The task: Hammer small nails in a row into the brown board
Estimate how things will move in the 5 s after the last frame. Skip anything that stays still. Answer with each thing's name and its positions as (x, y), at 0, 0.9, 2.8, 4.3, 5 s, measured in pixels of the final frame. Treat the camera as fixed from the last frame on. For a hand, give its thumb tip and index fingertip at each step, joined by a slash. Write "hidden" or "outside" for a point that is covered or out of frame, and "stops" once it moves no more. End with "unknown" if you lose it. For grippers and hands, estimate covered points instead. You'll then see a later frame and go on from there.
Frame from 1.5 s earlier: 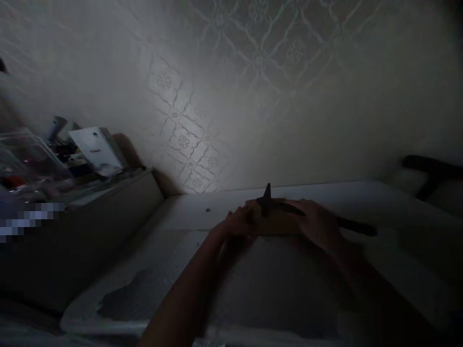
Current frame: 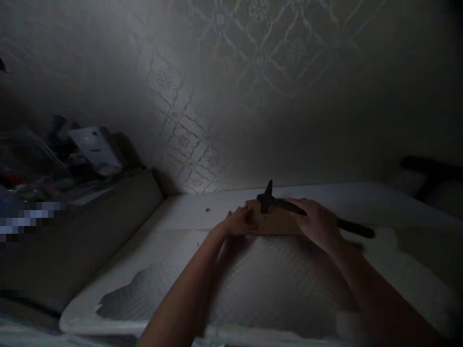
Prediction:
hammer with dark handle: (304, 212) (306, 213) (321, 229) stops
left hand: (262, 231)/(256, 211) (263, 231)/(255, 210) (211, 208)/(211, 209) (263, 209)/(264, 207) (266, 216)/(268, 214)
right hand: (294, 212)/(283, 202) (297, 213)/(286, 203) (302, 218)/(293, 204) (281, 219)/(274, 218) (279, 219)/(272, 219)

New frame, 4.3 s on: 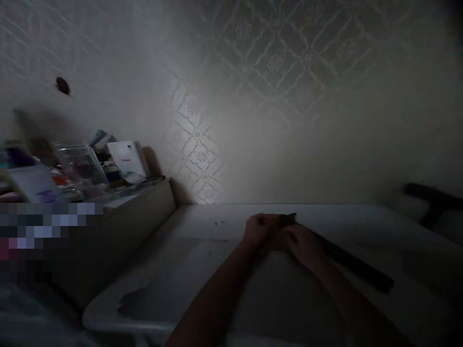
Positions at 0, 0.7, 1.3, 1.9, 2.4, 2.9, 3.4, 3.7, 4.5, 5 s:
hammer with dark handle: (328, 247) (328, 247) (328, 247) (328, 247) (328, 247) (330, 246) (328, 243) (324, 231) (320, 233) (319, 235)
left hand: (271, 224)/(273, 222) (274, 231)/(277, 229) (274, 231)/(277, 229) (274, 232)/(278, 230) (274, 233)/(278, 230) (275, 233)/(278, 231) (275, 232)/(277, 231) (276, 231)/(275, 229) (270, 225)/(272, 231) (269, 225)/(271, 229)
right hand: (289, 235)/(282, 233) (288, 235)/(281, 235) (288, 235)/(281, 235) (288, 236)/(281, 236) (288, 236)/(281, 236) (299, 228)/(294, 224) (306, 235)/(311, 237) (311, 230)/(312, 226) (304, 231)/(298, 221) (304, 231)/(298, 222)

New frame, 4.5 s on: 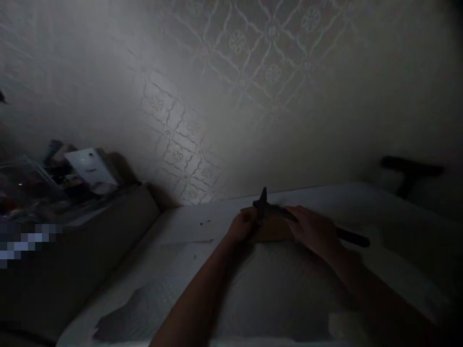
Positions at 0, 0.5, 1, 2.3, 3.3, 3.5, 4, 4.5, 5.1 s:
left hand: (256, 218)/(259, 224) (255, 218)/(258, 222) (255, 218)/(259, 223) (254, 218)/(259, 220) (250, 206)/(261, 218) stops

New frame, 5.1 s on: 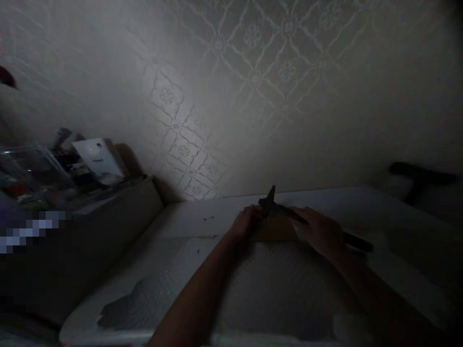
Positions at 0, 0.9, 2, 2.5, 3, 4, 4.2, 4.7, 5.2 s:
hammer with dark handle: (306, 222) (305, 222) (306, 222) (311, 224) (313, 227) (318, 231) stops
small metal nail: hidden (212, 218) (212, 218) hidden hidden hidden hidden (270, 219) hidden
left hand: (254, 204)/(263, 216) (247, 225)/(253, 219) (247, 225)/(252, 219) (214, 216)/(216, 213) (210, 217)/(211, 217) (258, 210)/(260, 212) (266, 217)/(268, 218) (268, 222)/(268, 224) (267, 222)/(267, 223)
right hand: (294, 220)/(287, 210) (293, 220)/(286, 210) (293, 219)/(288, 212) (299, 221)/(297, 220) (298, 220)/(299, 220) (294, 216)/(292, 219) stops

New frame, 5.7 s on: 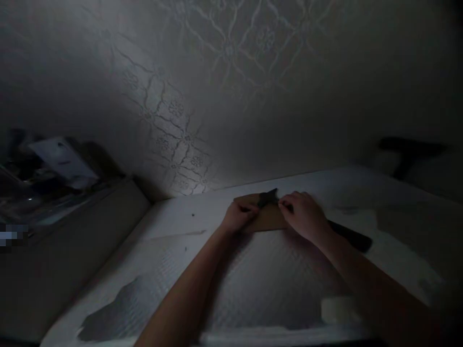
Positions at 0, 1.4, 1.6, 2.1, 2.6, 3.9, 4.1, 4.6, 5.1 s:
hammer with dark handle: (309, 214) (308, 214) (308, 214) (308, 215) (308, 214) (307, 214) (307, 213) (307, 208) (296, 204)
left hand: (258, 213)/(259, 213) (257, 212)/(258, 212) (257, 212)/(259, 212) (257, 213)/(259, 213) (258, 212)/(259, 213) (256, 213)/(258, 213) (257, 213)/(258, 214) (256, 211)/(257, 213) (249, 204)/(253, 210)
right hand: (282, 204)/(280, 207) (282, 205)/(280, 207) (282, 205)/(280, 207) (282, 205)/(280, 208) (283, 206)/(281, 208) (290, 206)/(289, 204) (289, 210)/(291, 207) (292, 205)/(291, 202) (287, 204)/(282, 200)

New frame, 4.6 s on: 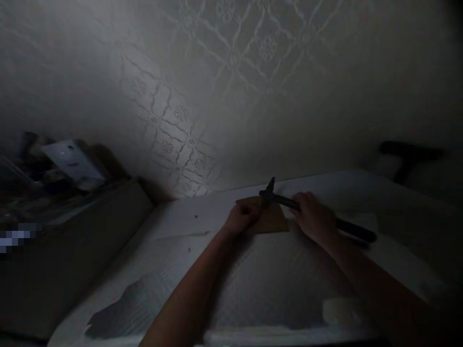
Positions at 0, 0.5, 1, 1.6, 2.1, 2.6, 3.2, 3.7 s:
hammer with dark handle: (309, 210) (298, 206) stops
left hand: (258, 213)/(259, 215) (251, 206)/(255, 212) stops
right hand: (293, 208)/(293, 204) (289, 206)/(284, 202) stops

